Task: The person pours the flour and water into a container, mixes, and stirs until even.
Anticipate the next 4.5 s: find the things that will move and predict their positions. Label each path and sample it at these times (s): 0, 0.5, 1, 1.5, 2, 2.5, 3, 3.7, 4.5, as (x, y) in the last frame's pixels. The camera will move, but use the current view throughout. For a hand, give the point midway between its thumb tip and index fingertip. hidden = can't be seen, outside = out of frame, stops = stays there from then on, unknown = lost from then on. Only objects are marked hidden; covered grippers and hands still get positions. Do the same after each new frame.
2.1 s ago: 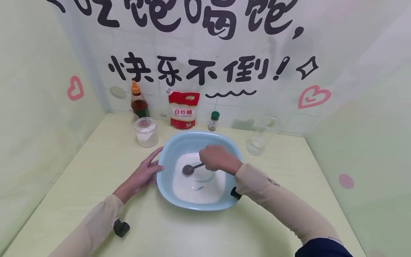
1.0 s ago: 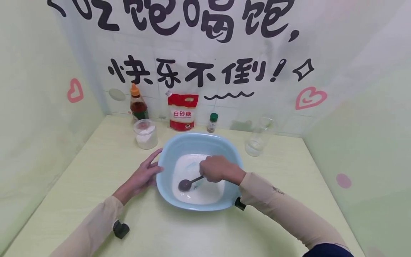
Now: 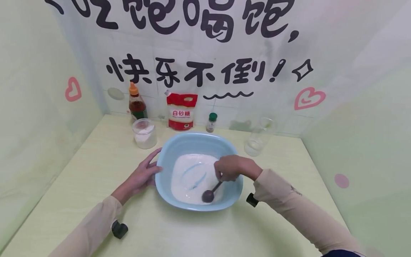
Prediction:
dark brown spoon: (212, 191) (190, 162) (226, 168) (191, 186) (218, 160) (203, 181) (209, 155) (200, 191) (201, 154)
right hand: (223, 181) (203, 160) (237, 162) (204, 177) (230, 155) (216, 173) (223, 153) (213, 181) (214, 154)

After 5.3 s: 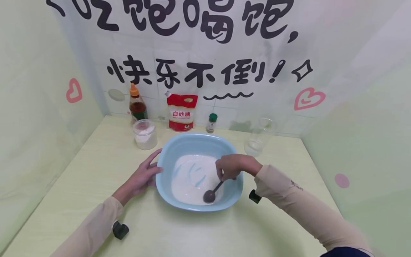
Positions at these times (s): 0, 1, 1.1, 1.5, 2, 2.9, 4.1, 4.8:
dark brown spoon: (214, 191) (209, 157) (217, 159) (216, 191) (192, 165) (211, 164) (231, 150) (273, 173)
right hand: (224, 180) (222, 155) (228, 156) (226, 181) (204, 166) (222, 163) (237, 158) (279, 181)

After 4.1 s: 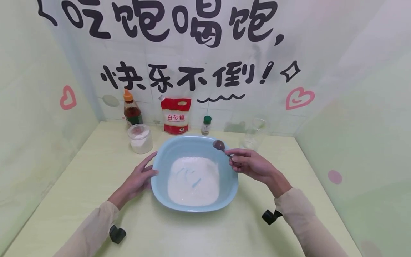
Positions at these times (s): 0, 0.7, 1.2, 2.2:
dark brown spoon: (223, 150) (265, 172) (265, 183) (265, 186)
right hand: (229, 158) (271, 180) (271, 192) (268, 201)

